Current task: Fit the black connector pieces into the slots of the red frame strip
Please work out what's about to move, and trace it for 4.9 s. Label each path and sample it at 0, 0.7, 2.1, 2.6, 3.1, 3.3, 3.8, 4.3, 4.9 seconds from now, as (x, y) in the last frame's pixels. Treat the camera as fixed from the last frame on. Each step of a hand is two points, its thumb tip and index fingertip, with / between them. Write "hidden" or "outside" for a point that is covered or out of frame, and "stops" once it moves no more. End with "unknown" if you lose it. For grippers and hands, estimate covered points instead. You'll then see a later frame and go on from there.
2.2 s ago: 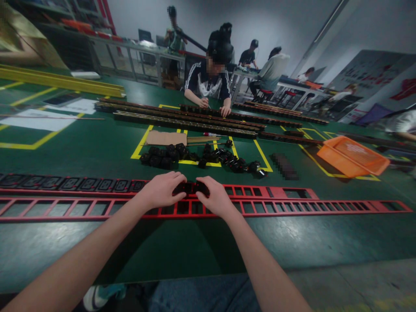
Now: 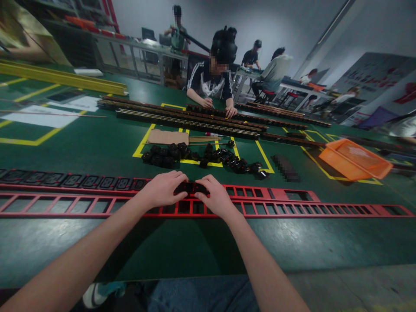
black connector piece: hidden hidden hidden hidden (235, 174) (237, 174) (235, 175) (216, 184) (215, 187)
left hand: (186, 192)/(186, 185) (186, 193)/(187, 185) (198, 194)/(198, 185) stops
right hand: (196, 193)/(194, 182) (196, 193)/(194, 184) (200, 192)/(199, 181) (231, 178)/(230, 169) (234, 178)/(232, 171) (237, 176)/(235, 168) (229, 177)/(233, 168) (213, 188)/(211, 175) (211, 192)/(210, 179)

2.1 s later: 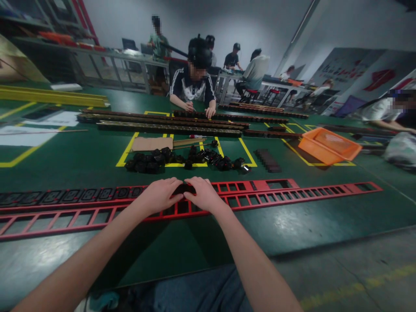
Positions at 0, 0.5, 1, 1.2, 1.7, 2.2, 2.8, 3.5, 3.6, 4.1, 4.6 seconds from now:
black connector piece: hidden hidden (219, 171) (220, 171) (216, 172) (199, 182) (198, 185) (195, 188) stops
right hand: (184, 192)/(183, 182) (215, 175)/(214, 167) (218, 175)/(216, 168) (220, 172)/(218, 165) (210, 175)/(213, 165) (196, 186)/(193, 174) (195, 191)/(193, 178) (195, 193)/(188, 184) stops

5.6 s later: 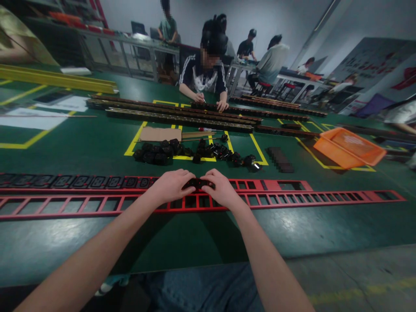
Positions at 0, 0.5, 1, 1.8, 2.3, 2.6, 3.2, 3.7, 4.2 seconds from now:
red slotted frame strip: (159, 183) (159, 183) (159, 183) (159, 183) (159, 183) (159, 183) (145, 181) stops
black connector piece: (204, 184) (203, 183) (202, 183) (203, 184) (202, 183) (202, 183) (194, 182) hidden hidden
right hand: (202, 187)/(198, 180) (202, 186)/(200, 179) (209, 179)/(208, 179) (210, 181)/(208, 179) (224, 179)/(226, 175) (229, 181)/(234, 180) (221, 177)/(225, 174) (213, 181)/(217, 178) (232, 168)/(234, 164)

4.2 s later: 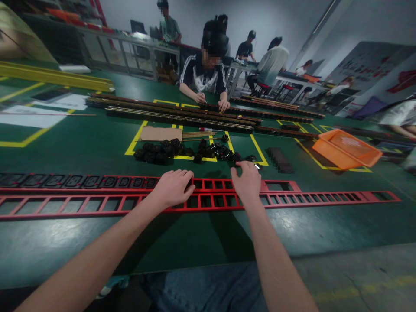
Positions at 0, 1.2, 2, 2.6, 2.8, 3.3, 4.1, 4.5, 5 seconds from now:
black connector piece: (238, 159) (239, 164) (208, 178) (205, 182) (203, 181) (201, 183) stops
right hand: (234, 169)/(235, 164) (238, 166)/(235, 157) (204, 185)/(203, 171) (204, 186)/(196, 174) (204, 186)/(196, 176) (201, 188)/(194, 177) (200, 188)/(195, 180) stops

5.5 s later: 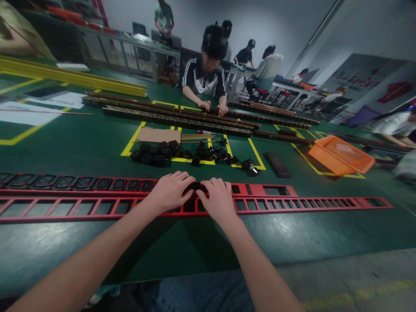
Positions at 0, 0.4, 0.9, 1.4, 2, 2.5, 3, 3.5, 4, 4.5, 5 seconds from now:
red slotted frame strip: (146, 185) (146, 185) (146, 185) (146, 185) (146, 185) (144, 185) (138, 185) (135, 186) stops
black connector piece: (253, 171) (253, 171) (253, 171) (253, 171) (253, 171) (253, 171) (253, 171) (253, 171) (253, 171) (254, 169) (245, 168)
right hand: (199, 190)/(201, 185) (199, 190)/(200, 184) (199, 191)/(207, 181) (215, 187)/(223, 178) (221, 183)/(222, 177) (227, 179)/(230, 171) (220, 179)/(224, 170) (213, 182)/(215, 174) (235, 174)/(235, 172) (247, 170)/(261, 160) (240, 170)/(243, 162)

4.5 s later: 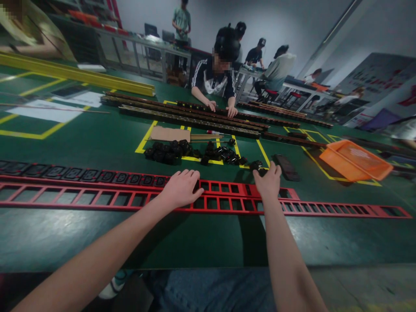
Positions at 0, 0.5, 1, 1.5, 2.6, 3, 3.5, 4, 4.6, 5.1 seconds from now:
black connector piece: (263, 171) (253, 169) (225, 172) (228, 169) (214, 174) (212, 175) (212, 179) stops
black connector piece: (255, 166) (250, 166) (206, 170) stops
left hand: (203, 188)/(198, 181) (202, 188)/(198, 181) (202, 189)/(198, 182) (203, 189)/(201, 180) (200, 187)/(206, 178) (200, 184)/(204, 177) (196, 182)/(201, 179) (194, 183)/(199, 184) (199, 185)/(203, 179) (200, 187)/(203, 180)
right hand: (255, 171)/(269, 162) (247, 171)/(251, 163) (221, 170)/(219, 165) (223, 170)/(229, 163) (210, 182)/(211, 165) (209, 182)/(209, 168) (206, 187)/(207, 176) (210, 187)/(207, 178) stops

